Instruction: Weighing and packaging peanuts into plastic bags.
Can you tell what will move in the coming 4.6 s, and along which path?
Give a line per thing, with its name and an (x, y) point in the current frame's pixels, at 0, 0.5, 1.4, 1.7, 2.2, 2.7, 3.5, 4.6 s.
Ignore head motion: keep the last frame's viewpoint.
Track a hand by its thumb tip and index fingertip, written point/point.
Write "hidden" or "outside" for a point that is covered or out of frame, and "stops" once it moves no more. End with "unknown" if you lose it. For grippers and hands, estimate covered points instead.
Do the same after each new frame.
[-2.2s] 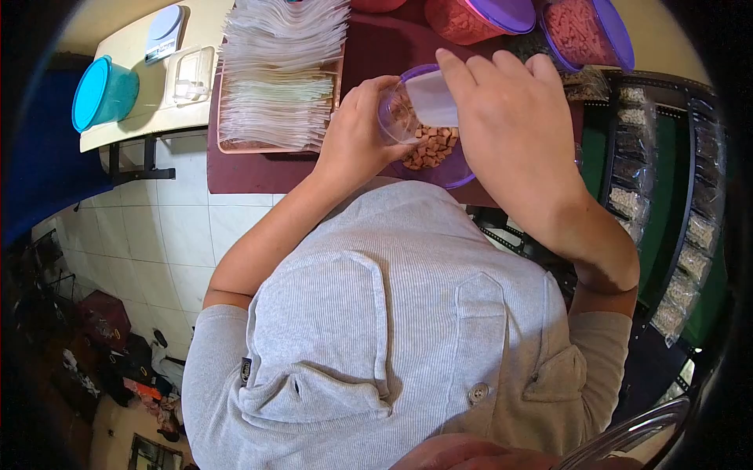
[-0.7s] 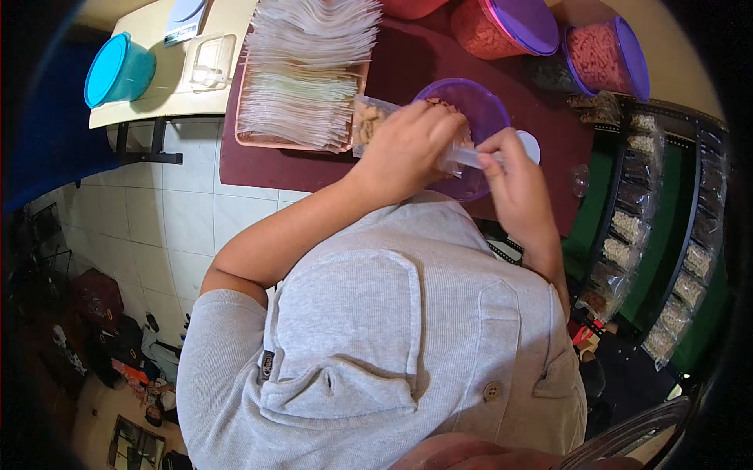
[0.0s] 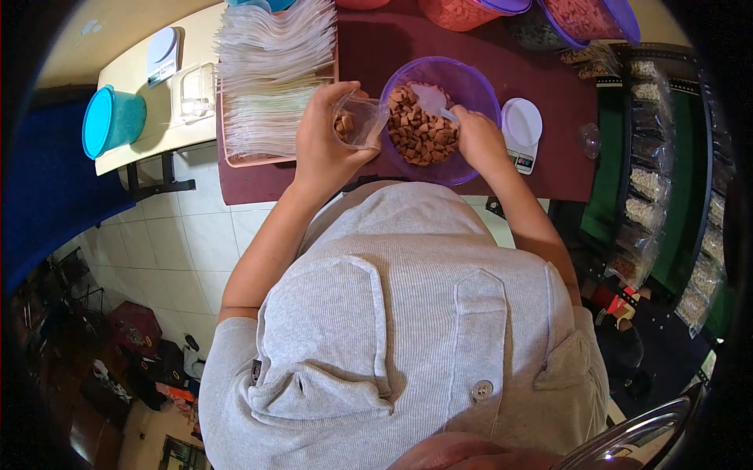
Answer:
clear plastic pouch: (358, 121) (353, 120) (366, 120) (389, 124) (399, 121) (381, 117) (366, 118) (372, 120)
translucent plastic scoop: (432, 101) (416, 119) (441, 111) (440, 114) (433, 107) (457, 106) (430, 108) (432, 115)
left hand: (374, 134)/(353, 85) (372, 129)/(345, 85) (372, 142)/(362, 85) (387, 153)/(384, 90) (404, 155)/(397, 86) (389, 140)/(374, 79) (380, 135)/(359, 82) (387, 136)/(365, 84)
right hand: (462, 123)/(456, 115) (425, 135)/(429, 128) (460, 116)/(458, 126) (475, 113)/(482, 114) (470, 97)/(485, 96) (475, 106)/(477, 107) (444, 112)/(450, 105) (454, 113)/(451, 116)

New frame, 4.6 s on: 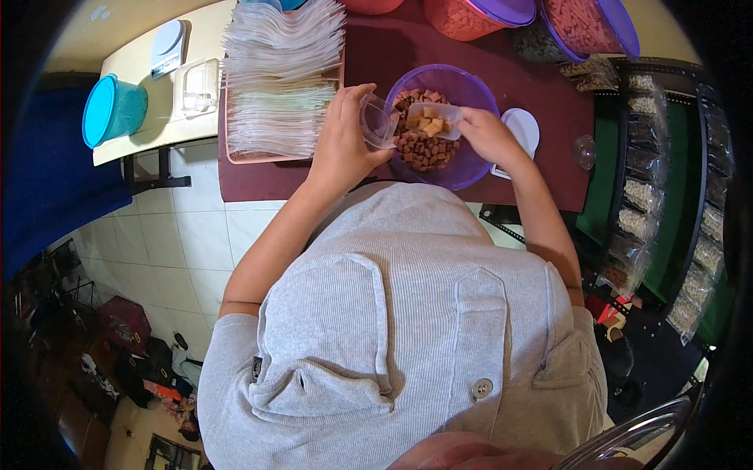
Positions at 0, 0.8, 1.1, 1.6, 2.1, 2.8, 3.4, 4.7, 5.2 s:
clear plastic pouch: (376, 122) (406, 131) (416, 136) (414, 131) (412, 131) (409, 127) (370, 120) (405, 144) (526, 159)
translucent plastic scoop: (434, 121) (455, 126) (462, 137) (448, 134) (448, 128) (459, 123) (477, 110) (549, 135) (600, 168)
left hand: (390, 139)/(372, 86) (403, 154)/(407, 98) (414, 157)/(422, 105) (415, 157)/(421, 103) (415, 155)/(420, 101) (412, 149)/(416, 98) (389, 137)/(376, 79) (424, 152)/(418, 100) (529, 163)/(531, 119)
right hand: (456, 120)/(452, 123) (477, 119)/(479, 126) (478, 130)/(485, 133) (466, 123)/(478, 119) (469, 120)/(481, 121) (479, 116)/(490, 114) (489, 116)/(500, 117) (530, 154)/(535, 143) (579, 178)/(582, 171)

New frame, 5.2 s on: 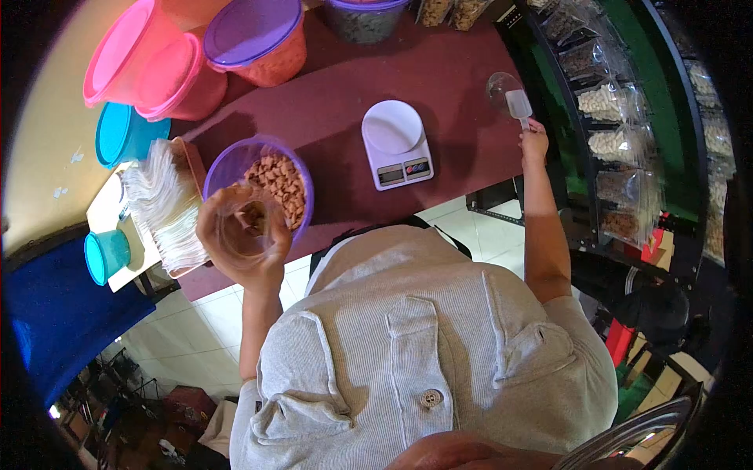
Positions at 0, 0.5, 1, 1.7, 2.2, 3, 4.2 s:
clear plastic pouch: (247, 223) (403, 190) (471, 196) (491, 198) (442, 140) (420, 150) (414, 153)
left hand: (279, 211)/(214, 193) (419, 185)/(377, 146) (490, 203)/(499, 160) (504, 201)/(524, 166) (455, 148)/(416, 89) (400, 134)/(395, 135) (393, 134)/(397, 134)
right hand: (522, 127)/(524, 117) (532, 103)/(537, 96) (440, 168)/(430, 160) (447, 130)/(429, 141) (420, 106)/(409, 115) (404, 117)/(405, 126) (405, 116)/(403, 130)

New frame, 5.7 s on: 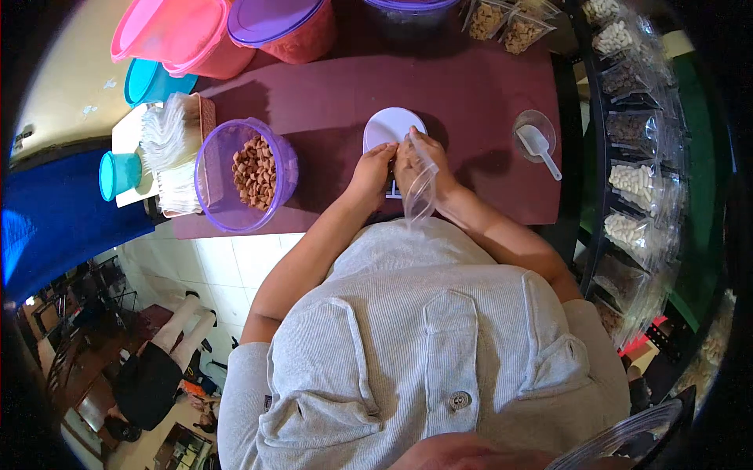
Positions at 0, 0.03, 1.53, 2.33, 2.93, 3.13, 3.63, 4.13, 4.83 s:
clear plastic pouch: (418, 179) (421, 180) (387, 142) (399, 138) (400, 139) (392, 129) (392, 129) (392, 129) (318, 176)
translucent plastic scoop: (534, 142) (534, 142) (534, 142) (534, 142) (534, 142) (534, 142) (534, 142) (534, 138) (531, 115)
left hand: (390, 143)/(404, 145) (393, 144)/(406, 147) (411, 150)/(389, 113) (416, 166)/(398, 113) (421, 171)/(393, 105) (417, 178)/(384, 98) (394, 172)/(349, 92) (406, 160)/(372, 84) (352, 201)/(312, 138)
right hand: (414, 126)/(406, 142) (415, 127)/(407, 142) (382, 174)/(384, 116) (391, 157)/(387, 119) (391, 159)/(396, 115) (396, 160)/(406, 111) (558, 153)/(586, 151) (551, 159)/(568, 164) (558, 151)/(551, 146)

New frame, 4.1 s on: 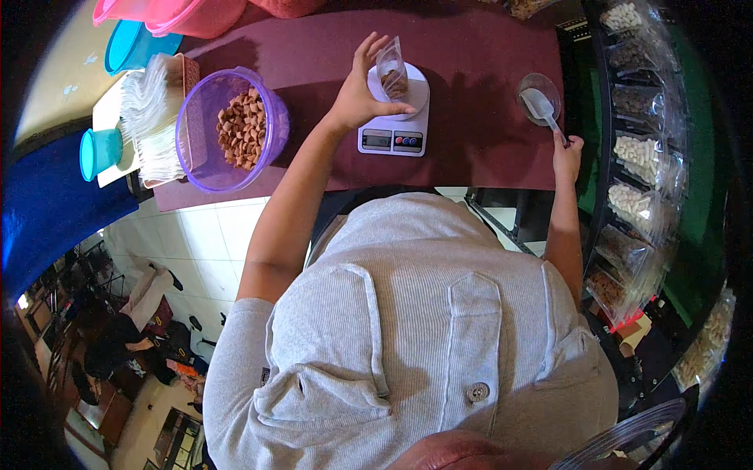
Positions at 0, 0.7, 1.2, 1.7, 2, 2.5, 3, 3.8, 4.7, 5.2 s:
clear plastic pouch: (392, 72) (317, 121) (147, 169) (148, 145) (160, 149) (169, 145) (175, 151) (187, 144) (141, 165) (131, 161)
translucent plastic scoop: (539, 106) (542, 80) (239, 125) (251, 130) (263, 140) (256, 114) (260, 136) (182, 139) (236, 131) (243, 110)
left hand: (411, 114)/(376, 35) (358, 149)/(313, 78) (165, 165)/(137, 142) (162, 158)/(144, 121) (172, 167)/(158, 121) (179, 166)/(159, 119) (181, 168)/(169, 125) (191, 163)/(179, 119) (158, 170)/(129, 139) (146, 164)/(123, 136)
right hand: (555, 129)/(571, 137) (566, 120)/(558, 115) (271, 115)/(276, 113) (284, 129)/(292, 132) (291, 140)/(303, 139) (276, 113)/(288, 104) (274, 135)/(283, 129) (207, 122)/(227, 117) (270, 123)/(275, 121) (270, 120)/(272, 109)

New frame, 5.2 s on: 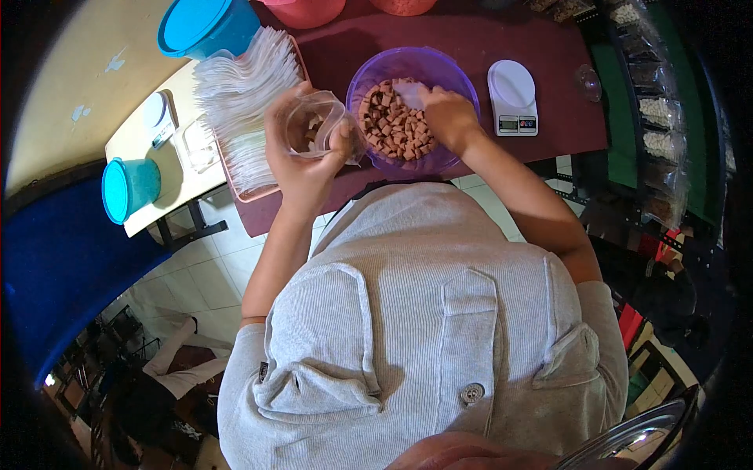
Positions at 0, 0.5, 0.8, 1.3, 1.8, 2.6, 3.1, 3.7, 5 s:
clear plastic pouch: (318, 126) (335, 129) (359, 121) (370, 114) (382, 114) (341, 118) (294, 146) (262, 124) (587, 104)
translucent plastic scoop: (409, 94) (397, 109) (424, 85) (423, 96) (415, 98) (430, 19) outside (454, 58) (581, 88)
round purple lid: outside outside outside outside outside outside outside (417, 107) (573, 80)
left hand: (351, 130)/(307, 86) (354, 142)/(323, 94) (364, 148)/(346, 92) (379, 141)/(360, 82) (382, 145)/(370, 80) (366, 131)/(338, 81) (319, 151)/(285, 105) (295, 124)/(248, 79) (595, 119)/(570, 64)
right hand: (431, 107)/(426, 98) (418, 113)/(422, 106) (449, 91)/(462, 89) (457, 95)/(473, 95) (450, 91)/(464, 91) (444, 37)/(464, 13) outside (473, 72)/(473, 56) (589, 99)/(596, 94)

